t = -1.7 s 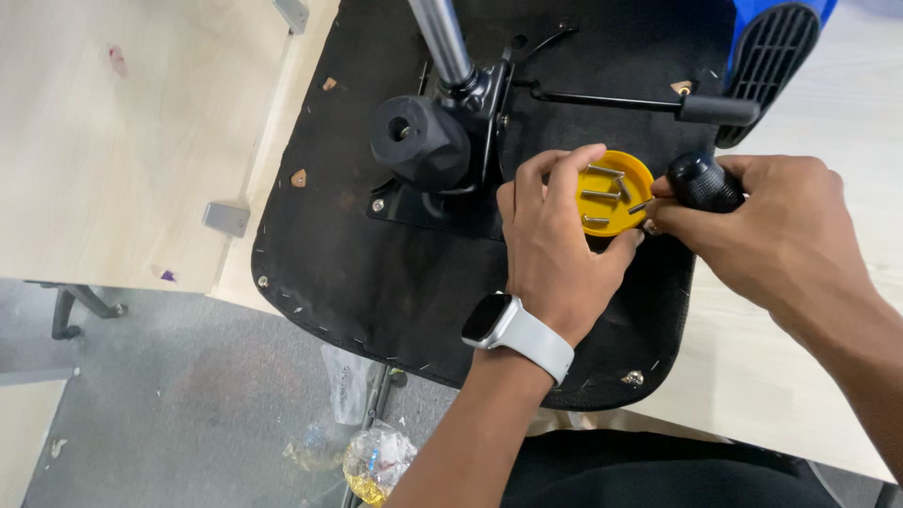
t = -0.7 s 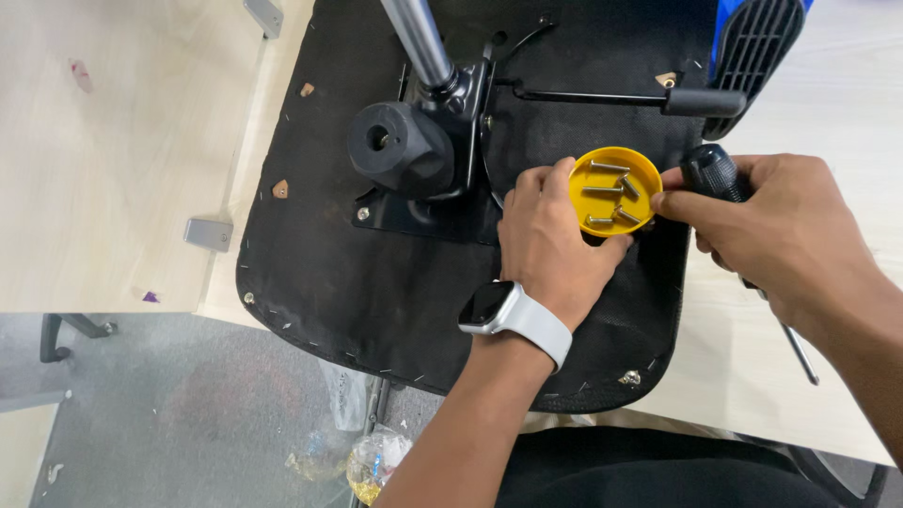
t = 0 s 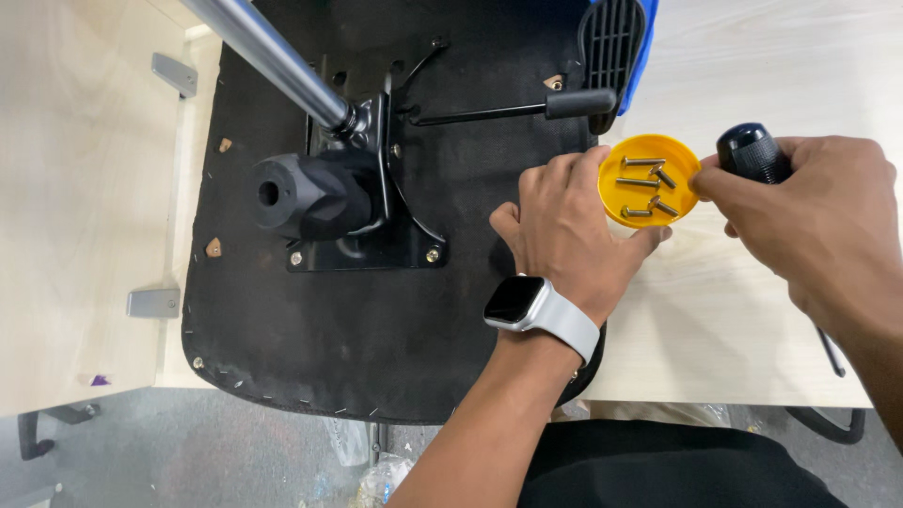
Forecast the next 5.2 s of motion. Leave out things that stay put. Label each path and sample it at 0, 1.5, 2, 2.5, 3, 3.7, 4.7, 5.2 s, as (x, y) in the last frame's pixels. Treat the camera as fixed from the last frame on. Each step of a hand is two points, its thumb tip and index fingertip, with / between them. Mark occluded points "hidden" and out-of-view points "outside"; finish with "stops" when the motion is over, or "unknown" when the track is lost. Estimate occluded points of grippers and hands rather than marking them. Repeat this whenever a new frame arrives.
yellow round lid holding screws: (649, 181) (500, 176) stops
black-handled screwdriver: (765, 176) (598, 151) (607, 112) (699, 69) (701, 87) (599, 101) (564, 113) (564, 131)
silver screw: (665, 207) (510, 199) (515, 191) stops
left hand: (665, 238)/(602, 153) (517, 229)/(455, 169) (528, 262)/(486, 201) (571, 250)/(550, 216) (585, 231)/(567, 207) (584, 229)/(568, 206) (603, 242)/(552, 195) (605, 245)/(546, 194)
right hand: (705, 182)/(729, 177) (551, 175)/(579, 167) (579, 66)/(569, 80) (725, 50)/(704, 61) (716, 67)/(711, 73) (603, 99)/(614, 1) (576, 127)/(557, 18) (561, 154)/(554, 74)

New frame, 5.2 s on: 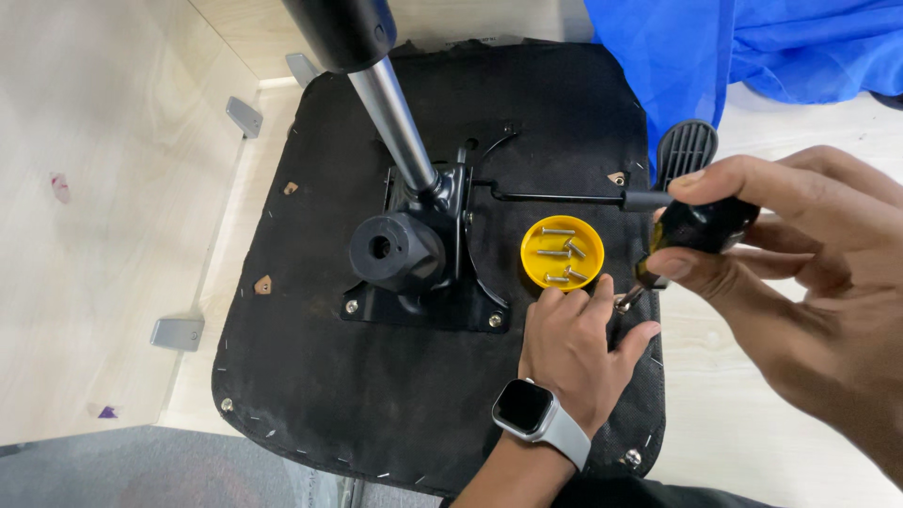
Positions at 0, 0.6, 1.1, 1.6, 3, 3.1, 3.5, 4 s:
black-handled screwdriver: (683, 237) (695, 238) (717, 212) (741, 218) (749, 225) (750, 224) (749, 236) (728, 223)
right hand: (674, 255)/(683, 191) (685, 246)/(698, 173) (706, 234)/(705, 187) (749, 237)/(724, 207) (760, 226)/(749, 182) (764, 224)/(751, 178) (762, 225)/(744, 179) (738, 201)/(733, 173)

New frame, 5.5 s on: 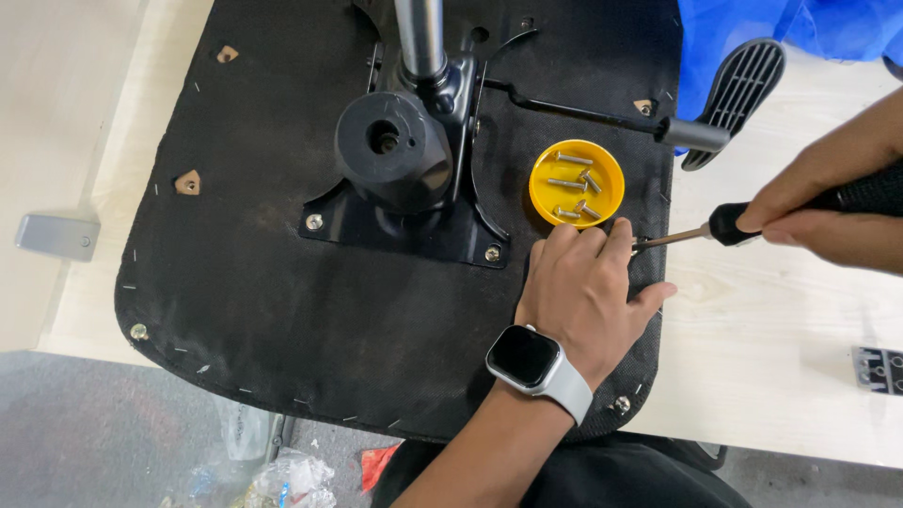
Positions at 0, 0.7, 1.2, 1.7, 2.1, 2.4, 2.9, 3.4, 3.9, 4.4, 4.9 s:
black-handled screwdriver: (790, 209) (785, 169) (786, 163) (799, 196) (783, 198) (782, 194) (792, 185) (773, 174) (769, 178) (771, 178) (801, 180)
silver screw: (638, 246) (646, 248) hidden hidden hidden hidden (643, 259) (628, 252) (633, 254) (632, 254) (648, 266)
left hand: (674, 297)/(618, 222) (661, 267)/(642, 230) (651, 264)/(637, 261) (648, 266)/(637, 253) (652, 268)/(641, 252) (653, 266)/(639, 249) (659, 277)/(632, 240) (656, 277)/(624, 235) (661, 283)/(625, 239) (661, 282)/(628, 238) (668, 287)/(628, 235)
right hand: (776, 237)/(769, 221) (773, 188)/(767, 153) (733, 191)/(772, 149) (733, 210)/(832, 128) (709, 214)/(763, 171) (730, 222)/(751, 194) (774, 210)/(813, 177) (781, 184)/(799, 130) (771, 173)/(791, 118) (782, 159)/(810, 95) (819, 179)/(852, 98)

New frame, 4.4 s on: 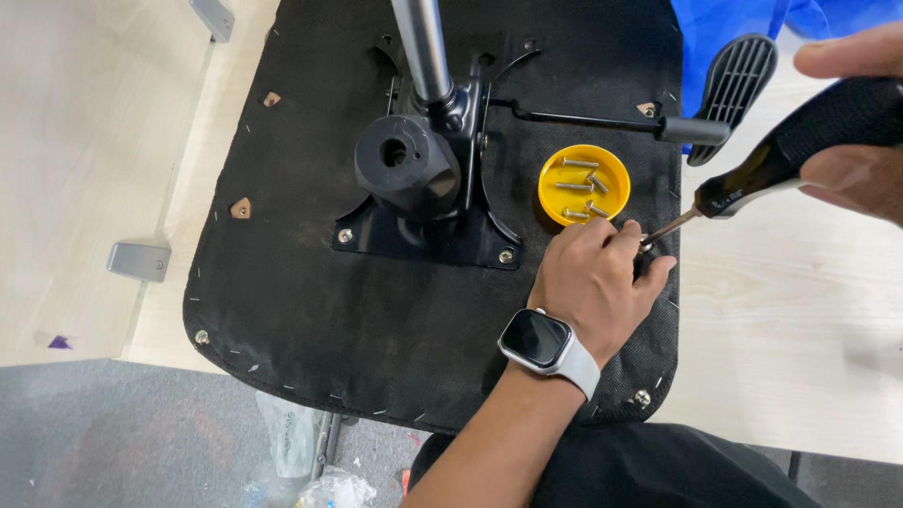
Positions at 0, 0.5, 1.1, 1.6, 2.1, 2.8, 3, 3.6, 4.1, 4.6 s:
black-handled screwdriver: (779, 158) (784, 152) (776, 143) (760, 148) (724, 151) (731, 171) (735, 171) (762, 167) (761, 157) (771, 152)
left hand: (668, 265)/(632, 225) (674, 269)/(632, 222) (674, 268)/(631, 224) (663, 255)/(637, 226) (659, 251)/(643, 228) (658, 251)/(642, 229) (657, 253)/(639, 226) (665, 257)/(637, 224) (668, 262)/(630, 223) (647, 254)/(636, 229)
right hand: (788, 138)/(809, 73) (800, 148)/(822, 69) (793, 147)/(808, 59) (736, 158)/(768, 85) (746, 154)/(743, 72) (700, 203)/(722, 133) (712, 189)/(742, 112) (746, 180)/(789, 126) (777, 165)/(773, 123) (779, 166)/(789, 132)

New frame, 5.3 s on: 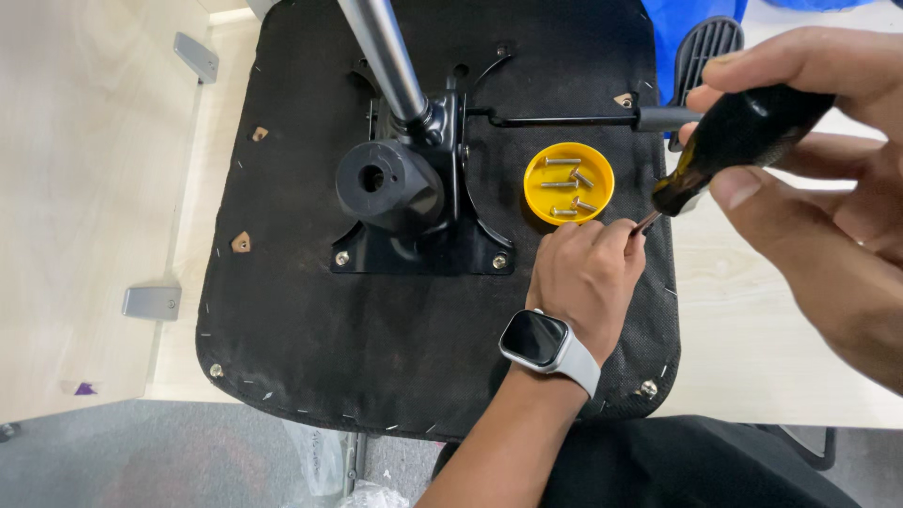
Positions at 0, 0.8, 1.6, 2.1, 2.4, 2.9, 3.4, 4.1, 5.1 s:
black-handled screwdriver: (717, 148) (728, 149) (751, 142) (728, 148) (737, 148) (717, 158) (718, 170) (750, 149) (723, 160)
left hand: (642, 242)/(629, 229) (650, 242)/(629, 233) (644, 244)/(631, 231) (647, 244)/(628, 236) (649, 243)/(629, 235) (653, 246)/(632, 221) (652, 240)/(646, 222) (672, 224)/(666, 215) (661, 222)/(672, 214)
right hand: (730, 170)/(730, 88) (716, 174)/(735, 88) (719, 173)/(792, 92) (733, 159)/(759, 83) (741, 163)/(754, 82) (729, 172)/(748, 75) (706, 188)/(751, 123) (745, 175)/(811, 94) (744, 201)/(737, 130)

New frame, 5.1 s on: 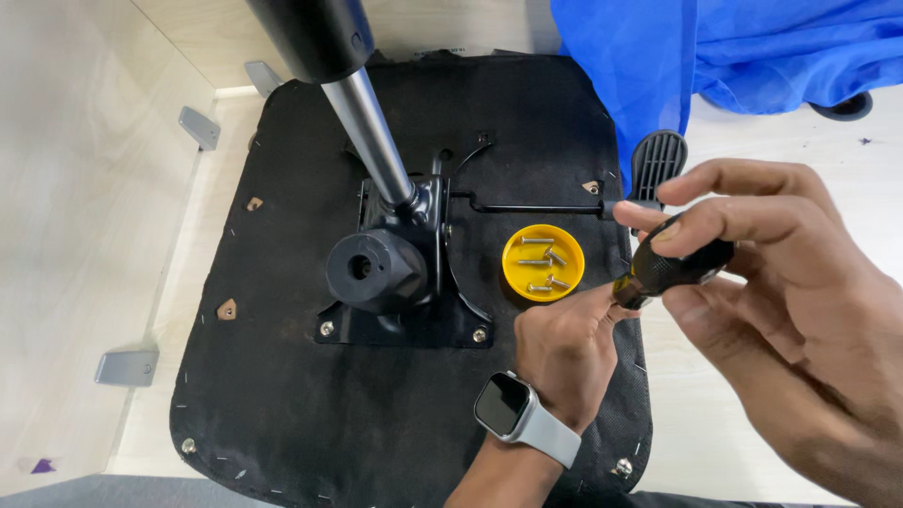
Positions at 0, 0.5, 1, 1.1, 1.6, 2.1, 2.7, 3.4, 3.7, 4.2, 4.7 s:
black-handled screwdriver: (666, 262) (673, 269) (675, 263) (677, 254) (686, 263) (674, 264) (690, 260) (669, 262) (678, 256) (674, 267) (690, 238)
left hand: (624, 299)/(633, 292) (631, 293)/(625, 295) (630, 310)/(622, 294) (626, 314)/(619, 295) (616, 313)/(610, 290) (616, 316)/(608, 292) (617, 317)/(609, 286) (629, 297)/(626, 289) (627, 297)/(633, 283) (640, 301)/(628, 287) (632, 343)/(597, 297)
right hand: (686, 297)/(674, 240) (646, 303)/(672, 258) (670, 273)/(682, 224) (679, 270)/(679, 206) (664, 278)/(683, 224) (650, 281)/(649, 222) (677, 275)/(703, 227) (663, 274)/(655, 229) (640, 287)/(641, 221) (661, 281)/(642, 245) (690, 253)/(684, 189)

